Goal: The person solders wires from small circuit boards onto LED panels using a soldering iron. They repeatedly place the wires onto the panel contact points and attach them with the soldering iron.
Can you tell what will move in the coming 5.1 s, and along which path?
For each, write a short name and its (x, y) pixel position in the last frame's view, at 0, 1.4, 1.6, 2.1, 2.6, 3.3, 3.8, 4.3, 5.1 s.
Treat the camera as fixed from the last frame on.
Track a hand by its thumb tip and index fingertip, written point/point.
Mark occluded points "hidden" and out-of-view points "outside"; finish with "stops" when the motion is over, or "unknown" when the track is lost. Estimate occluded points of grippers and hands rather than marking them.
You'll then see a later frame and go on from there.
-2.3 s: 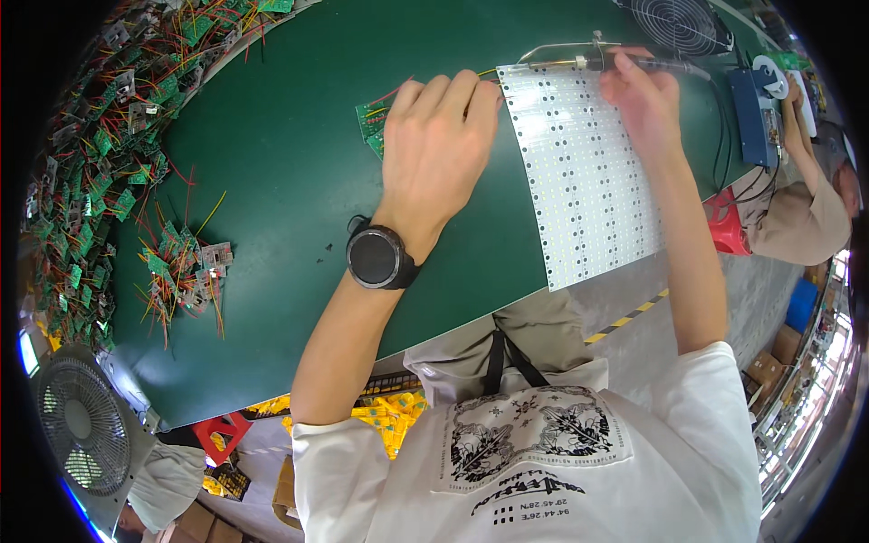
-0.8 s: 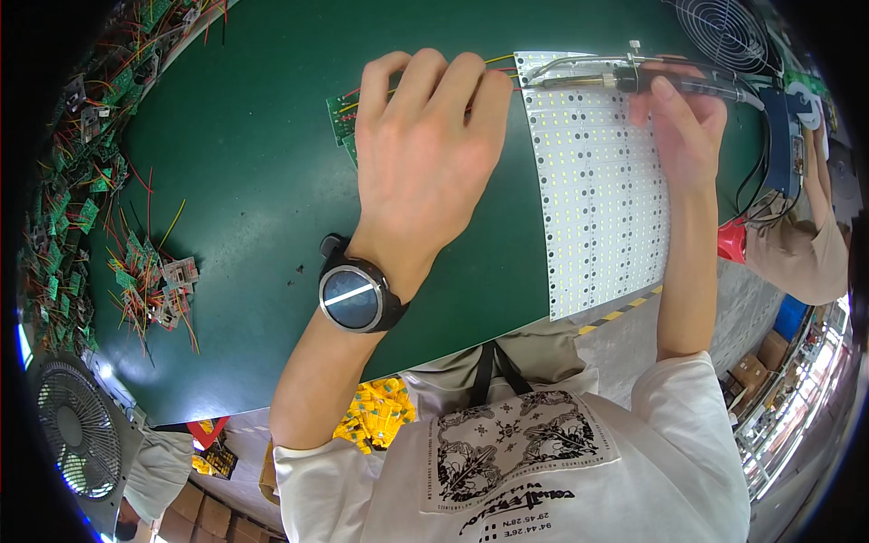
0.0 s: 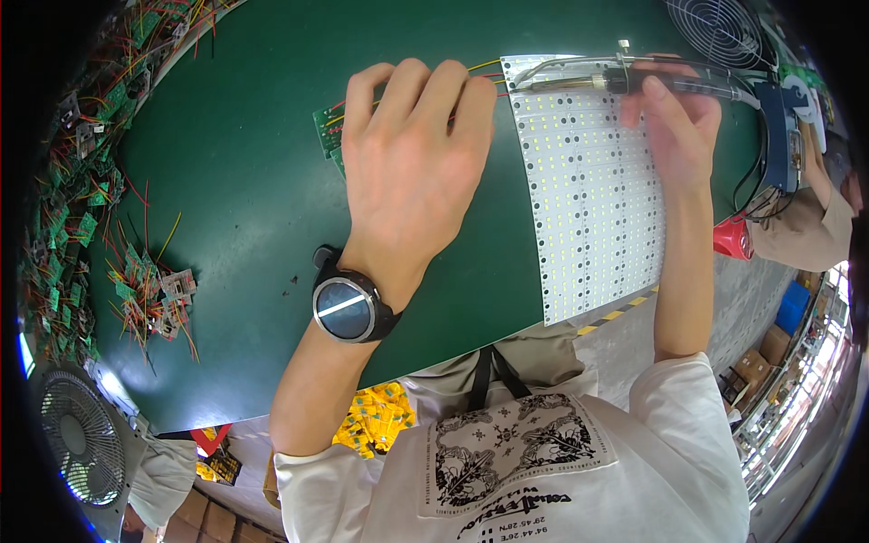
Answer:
soldering iron: (635, 80) (643, 52) (646, 48) (645, 52) (644, 50) (659, 54) (668, 65) (666, 67) (649, 89)
small green circuit board with wires: hidden hidden hidden (199, 339) (255, 377) (335, 356) hidden hidden hidden
left hand: (474, 101)/(472, 95) (287, 249)/(267, 243) (192, 276)/(175, 295) (199, 347)/(173, 326) (247, 385)/(220, 353) (323, 321)/(326, 295) (467, 139)/(467, 123) (508, 151)/(512, 140) (474, 130)/(470, 121)
right hand: (650, 85)/(636, 59) (650, 51)/(640, 41) (648, 48)/(638, 38) (646, 47)/(636, 40) (650, 46)/(638, 36) (666, 57)/(659, 45) (677, 65)/(664, 49) (679, 66)/(665, 50) (662, 87)/(652, 68)

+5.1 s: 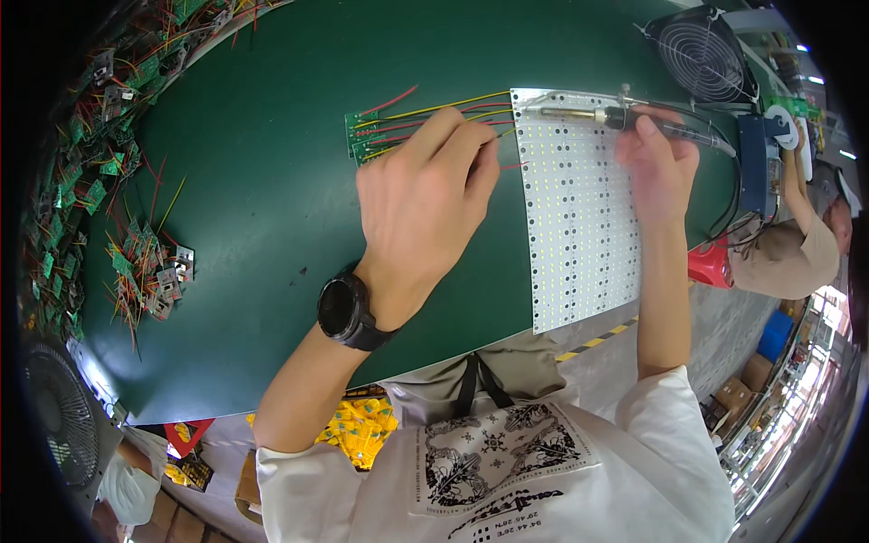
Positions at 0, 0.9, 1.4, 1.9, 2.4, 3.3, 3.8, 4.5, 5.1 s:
left hand: (482, 148)/(480, 140) (477, 141)/(481, 135) (479, 143)/(480, 136) (479, 143)/(480, 136) (512, 157)/(508, 149) (493, 150)/(486, 145) (485, 146)/(478, 139) (483, 153)/(478, 148) (481, 144)/(472, 140)
right hand: (647, 119)/(639, 103) (641, 132)/(631, 109) (639, 132)/(629, 112) (642, 133)/(630, 112) (653, 123)/(639, 106) (644, 127)/(633, 109) (639, 135)/(625, 117) (639, 137)/(626, 116) (638, 121)/(626, 106)

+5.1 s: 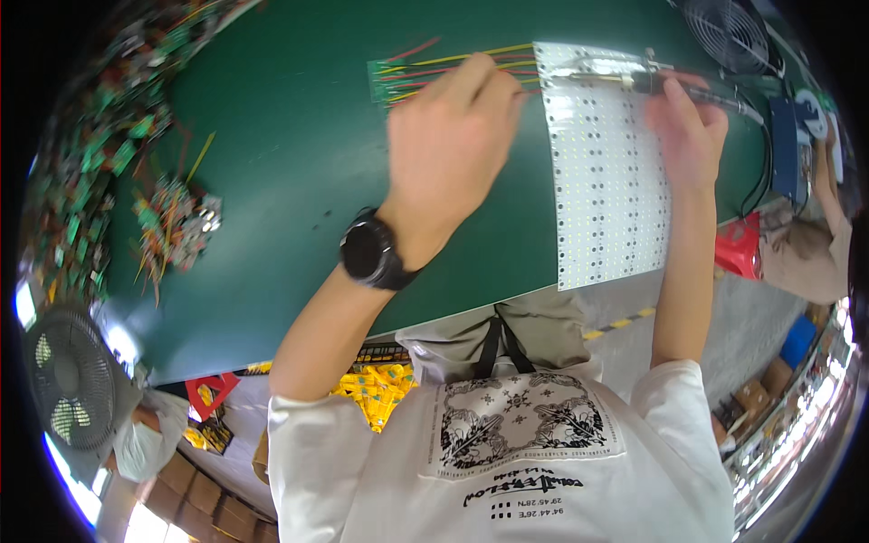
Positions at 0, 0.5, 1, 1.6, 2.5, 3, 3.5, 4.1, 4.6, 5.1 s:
soldering iron: (659, 84) (661, 77) (659, 75) (670, 77) (665, 88) (662, 101) (659, 104) (659, 104) (667, 97) (668, 75)
small green circuit board with wires: hidden hidden (239, 234) (344, 259) hidden hidden hidden hidden hidden hidden
left hand: (515, 95)/(506, 90) (279, 155)/(257, 175) (216, 240)/(214, 222) (335, 243)/(328, 216) (499, 127)/(496, 116) (518, 121)/(520, 112) (509, 119)/(513, 110) (509, 117)/(511, 108) (530, 115)/(527, 108) (547, 144)/(528, 146)
right hand: (671, 86)/(659, 71) (672, 76)/(663, 63) (669, 76)/(659, 63) (681, 79)/(673, 64) (674, 90)/(664, 75) (672, 106)/(666, 84) (673, 102)/(663, 86) (672, 104)/(663, 87) (686, 98)/(674, 84) (687, 76)/(673, 67)

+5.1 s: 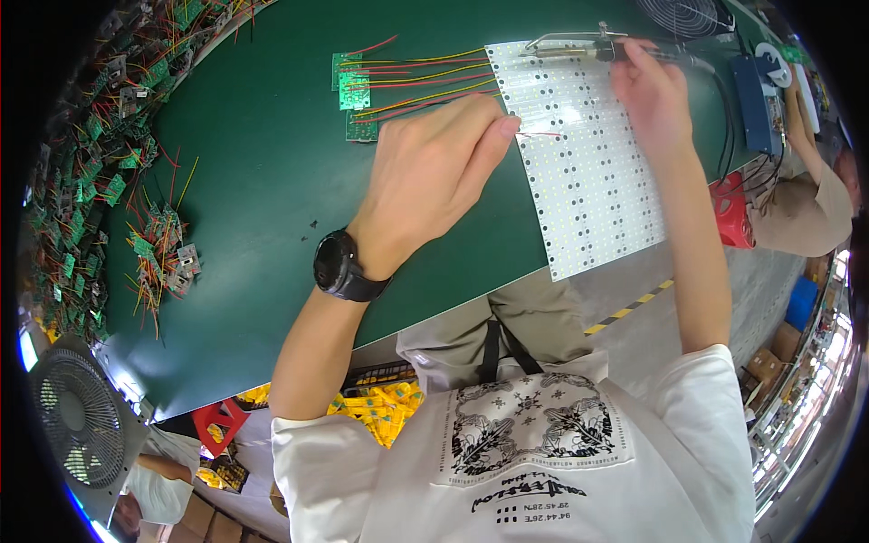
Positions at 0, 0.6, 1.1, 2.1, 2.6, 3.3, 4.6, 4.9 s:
soldering iron: (618, 50) (618, 78) (615, 83) (621, 82) (628, 73) (608, 57) stops
left hand: (508, 132)/(491, 137) (481, 121)/(478, 112) (474, 120)/(478, 111) (475, 120)/(475, 113) (480, 119)/(477, 113) (281, 178)/(254, 194) (243, 333)/(250, 325) (245, 318)/(256, 305)
right hand: (635, 48)/(621, 43) (631, 75)/(615, 62) (631, 82)/(616, 66) (637, 82)/(621, 63) (639, 71)/(623, 56) (615, 53)/(607, 43) (620, 49)/(610, 39) (623, 50)/(613, 38)

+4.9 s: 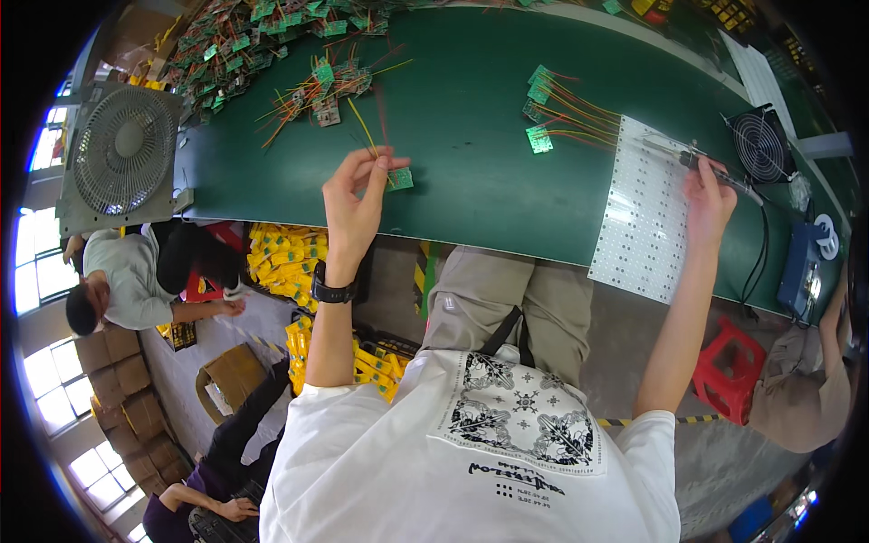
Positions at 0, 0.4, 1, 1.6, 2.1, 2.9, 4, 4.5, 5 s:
soldering iron: (697, 163) (701, 170) (693, 170) (689, 185) (689, 186) (695, 184) (701, 176) (708, 177) (693, 195)
small green circuit board with wires: (399, 178) (488, 141) hidden hidden hidden hidden hidden (526, 146) (525, 138)
left hand: (386, 157)/(394, 159) (529, 123)/(538, 112) (594, 160)/(599, 154) (583, 165)/(591, 159) (583, 163)/(591, 157) (584, 163)/(589, 159) (595, 185)/(617, 170) (590, 174)/(599, 169) (590, 170)/(590, 166)
right hand: (705, 161)/(703, 153) (707, 170)/(708, 163) (698, 172)/(696, 163) (698, 185)/(695, 174) (699, 187)/(695, 175) (704, 185)/(698, 172) (709, 176)/(703, 166) (714, 179)/(716, 171) (699, 197)/(699, 187)

